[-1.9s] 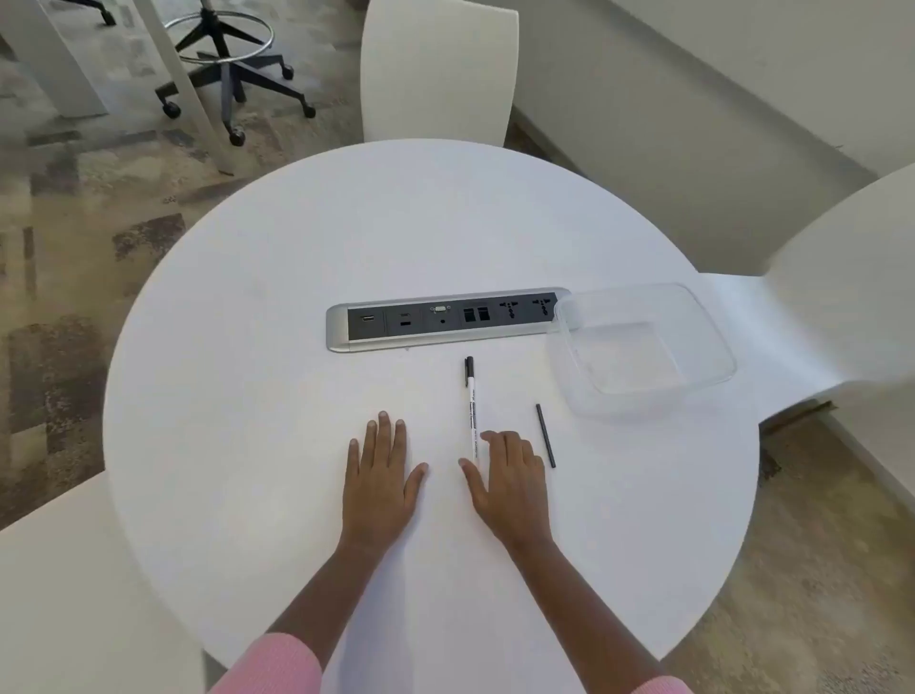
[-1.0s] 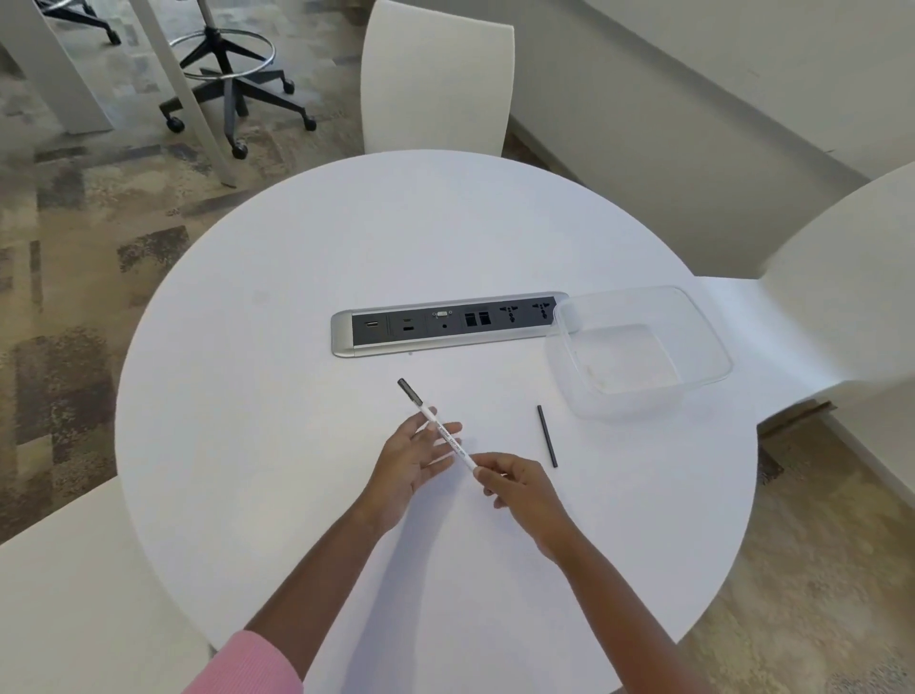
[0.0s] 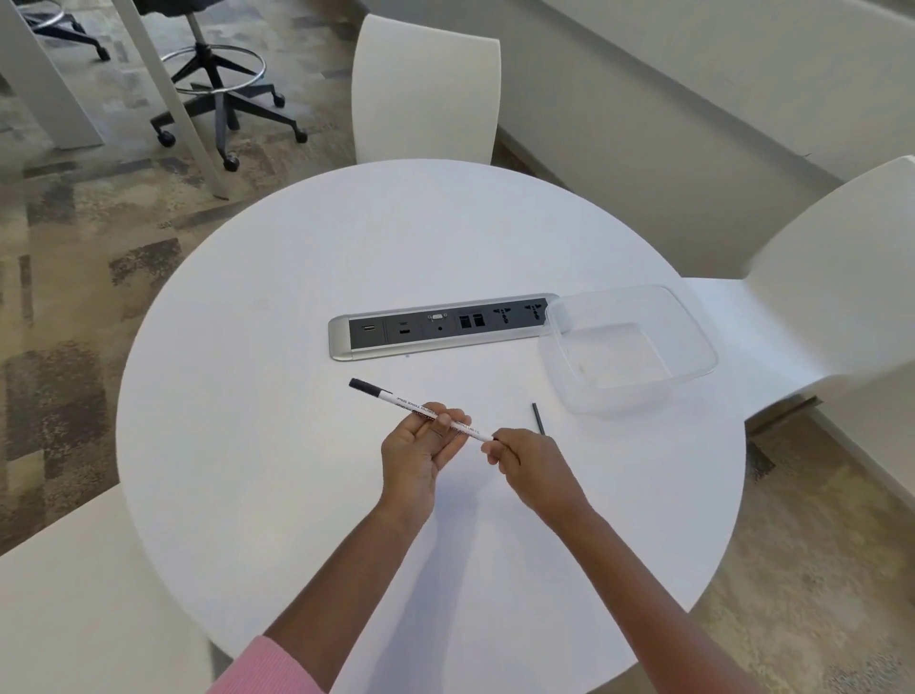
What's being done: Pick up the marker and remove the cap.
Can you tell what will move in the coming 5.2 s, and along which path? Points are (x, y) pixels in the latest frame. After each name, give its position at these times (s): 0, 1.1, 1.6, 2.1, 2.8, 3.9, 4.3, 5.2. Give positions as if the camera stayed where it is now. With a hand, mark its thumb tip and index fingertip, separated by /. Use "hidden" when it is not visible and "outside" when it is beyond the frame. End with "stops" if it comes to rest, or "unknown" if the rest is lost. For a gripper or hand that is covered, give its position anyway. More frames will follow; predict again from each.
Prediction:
white marker with black top: (422, 411) (447, 399) (443, 394) (449, 382) (469, 373) (576, 381) (599, 363) (576, 391)
left hand: (448, 416)/(449, 412) (453, 390)/(453, 385) (452, 383)/(449, 378) (475, 385)/(482, 368) (494, 383)/(499, 371) (503, 386)/(492, 396) (504, 388)/(508, 423) (499, 376)/(499, 392)
right hand: (492, 439)/(488, 465) (519, 439)/(511, 461) (532, 423)/(515, 425) (512, 428)/(521, 451) (503, 426)/(498, 435) (535, 357)/(525, 386) (561, 351)/(539, 385) (531, 369)/(525, 376)

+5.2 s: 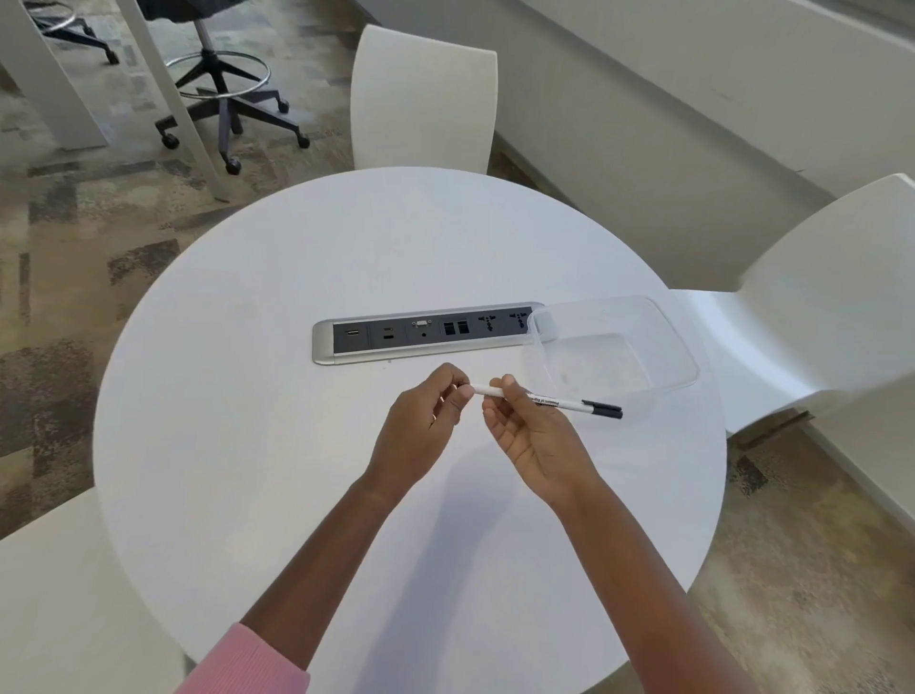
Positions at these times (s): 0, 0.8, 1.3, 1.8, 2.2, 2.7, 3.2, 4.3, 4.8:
white marker with black top: (545, 401) (565, 381) (567, 390) (578, 388) (576, 390) (570, 397) (579, 386) (570, 393) (568, 398)
short black end cap: hidden hidden hidden hidden (479, 399) (478, 397) (471, 389) (467, 393) (459, 396)
left hand: (469, 384)/(468, 400) (464, 377)/(459, 408) (479, 384)/(473, 405) (472, 377)/(473, 424) (467, 390)/(481, 405) (481, 396)/(474, 405) (470, 369)/(460, 414) (459, 360)/(468, 409) (451, 353)/(458, 414)
right hand: (502, 377)/(494, 384) (499, 382)/(496, 384) (512, 380)/(504, 383) (507, 389)/(503, 393) (524, 386)/(517, 391) (522, 383)/(515, 388) (515, 382)/(510, 385) (515, 387)/(507, 389) (513, 395)/(503, 394)

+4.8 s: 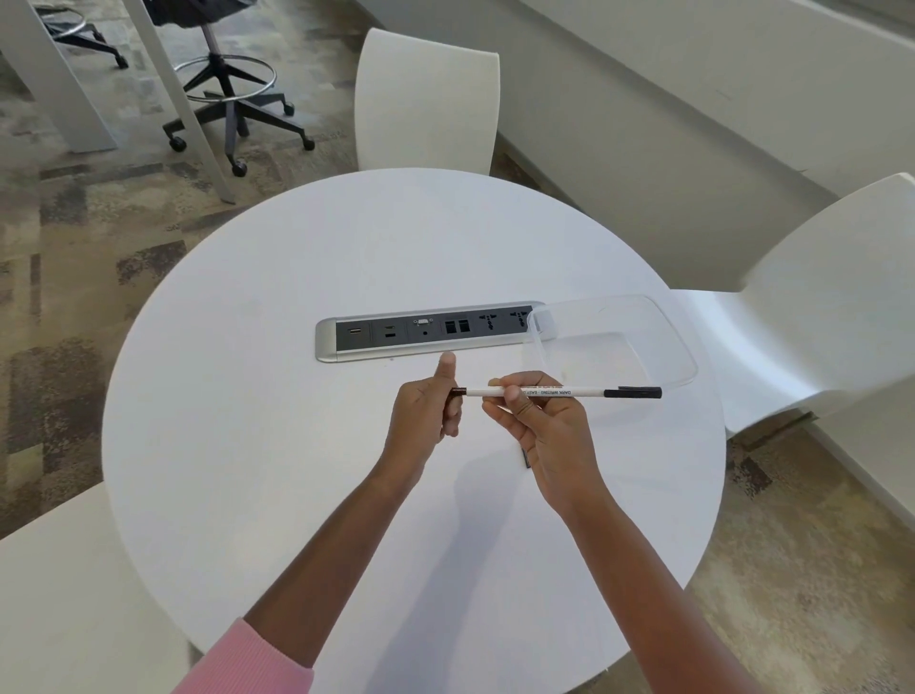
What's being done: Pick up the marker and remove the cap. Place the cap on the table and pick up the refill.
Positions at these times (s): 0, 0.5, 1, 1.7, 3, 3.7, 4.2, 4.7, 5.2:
white marker with black top: (563, 392) (568, 395) (565, 392) (627, 385) (546, 424) (530, 451) (531, 445) (502, 435) (498, 441)
short black end cap: (457, 391) (467, 390) (432, 378) (385, 361) (417, 422) (414, 438) stops
left hand: (450, 349)/(456, 408) (463, 365)/(465, 407) (477, 379)/(466, 400) (378, 357)/(381, 373) (407, 426)/(404, 435) (412, 445)/(400, 448) (397, 454)/(389, 446) (395, 461)/(385, 429) (397, 457)/(387, 430)
right hand: (509, 389)/(500, 388) (512, 389)/(506, 388) (507, 385)/(500, 386) (559, 378)/(563, 374) (510, 417)/(505, 413) (495, 451)/(504, 443) (504, 445)/(498, 445) (482, 438)/(474, 443) (477, 443)/(472, 448)

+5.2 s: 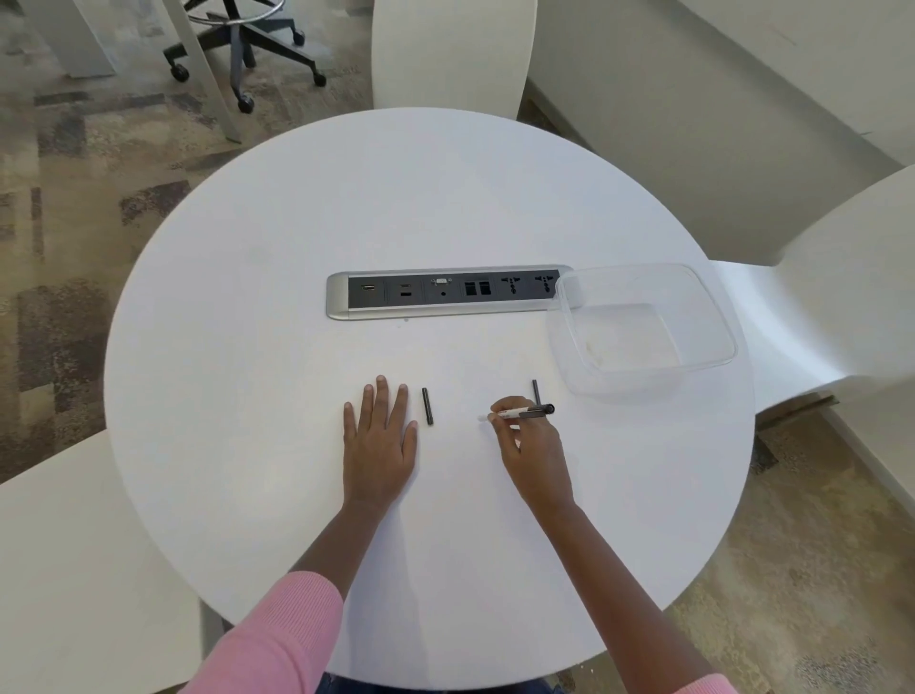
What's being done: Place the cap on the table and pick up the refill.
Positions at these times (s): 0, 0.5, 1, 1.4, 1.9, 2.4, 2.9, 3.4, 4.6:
white marker with black top: (518, 414) (543, 424) (534, 403) (528, 412) (538, 416) (512, 404) (529, 389) (546, 336) (500, 391)
left hand: (410, 424)/(399, 394) (393, 410)/(385, 376) (413, 384)/(472, 379) (419, 386)/(477, 384) (408, 385)/(418, 371) (409, 424)/(391, 387) (409, 426)/(393, 400) (408, 425)/(392, 394) (405, 429)/(391, 391)
right hand: (496, 415)/(489, 419) (531, 413)/(523, 415) (494, 399)/(486, 398) (485, 403)/(476, 411) (513, 422)/(517, 413) (500, 407)/(495, 410) (514, 389)/(506, 395) (525, 339)/(515, 348) (498, 398)/(505, 373)

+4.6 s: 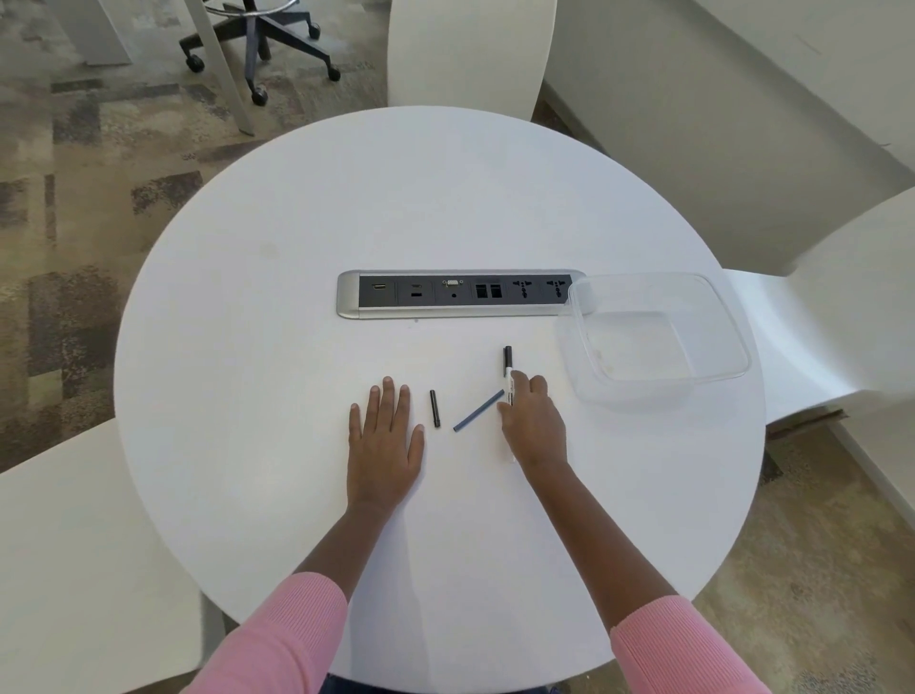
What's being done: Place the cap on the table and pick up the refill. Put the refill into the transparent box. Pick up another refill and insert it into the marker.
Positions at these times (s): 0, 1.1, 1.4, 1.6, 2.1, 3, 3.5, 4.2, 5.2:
white marker with black top: (509, 396) (511, 405) (511, 405) (511, 405) (511, 405) (511, 405) (510, 396) (474, 373) (441, 385)
blue ink refill: (479, 411) (603, 332) (640, 339) (632, 346) (628, 346) stops
black ink refill: (556, 411) (556, 411) (556, 411) (556, 411) (556, 411) (556, 411) (556, 411) (556, 411) (554, 391)
left hand: (412, 432)/(399, 393) (417, 429)/(401, 401) (423, 426)/(401, 395) (428, 422)/(402, 390) (424, 425)/(401, 393) (426, 427)/(403, 393) (419, 430)/(404, 394) (486, 386)/(499, 392) (457, 381)/(459, 382)
right hand: (507, 403)/(515, 379) (614, 335)/(611, 331) (655, 337)/(650, 337) (643, 340)/(637, 343) (635, 337)/(632, 337) (521, 413)/(524, 407) (517, 433)/(518, 418) (500, 418)/(499, 417) (552, 392)/(544, 391)

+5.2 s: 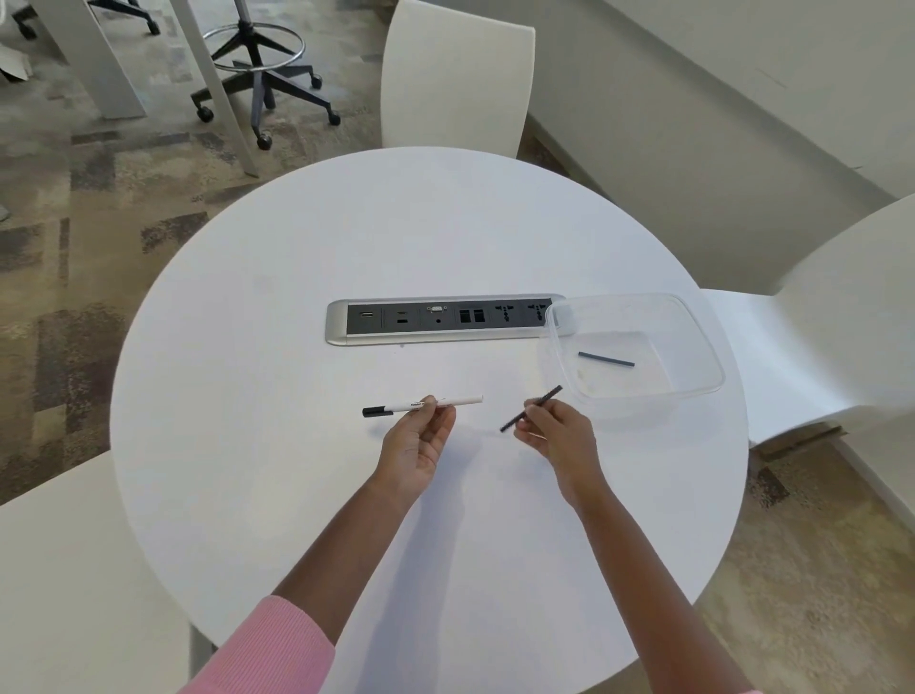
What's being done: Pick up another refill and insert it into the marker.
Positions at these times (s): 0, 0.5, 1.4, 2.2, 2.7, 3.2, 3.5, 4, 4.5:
white marker with black top: (422, 406) (430, 410) (436, 410) (390, 395) (343, 406) (351, 407) (371, 407) (382, 403) (388, 398)
short black end cap: (419, 430) (419, 430) (419, 430) (419, 430) (419, 430) (429, 403) (442, 398) (460, 404) (464, 406)
black ink refill: (530, 409) (530, 392) (515, 388) hidden hidden hidden hidden hidden hidden
left hand: (437, 402)/(437, 402) (444, 406)/(444, 406) (452, 407)/(451, 406) (403, 388)/(400, 389) (356, 398)/(353, 397) (365, 401)/(362, 399) (386, 404)/(381, 400) (396, 399)/(396, 400) (403, 393)/(404, 395)
right hand: (529, 411)/(520, 410) (528, 391)/(524, 385) (497, 399)/(503, 369) (475, 419)/(461, 400) (414, 437)/(433, 432) (437, 412)/(435, 415) (455, 403)/(452, 402) (473, 410)/(467, 404) (477, 409)/(470, 407)

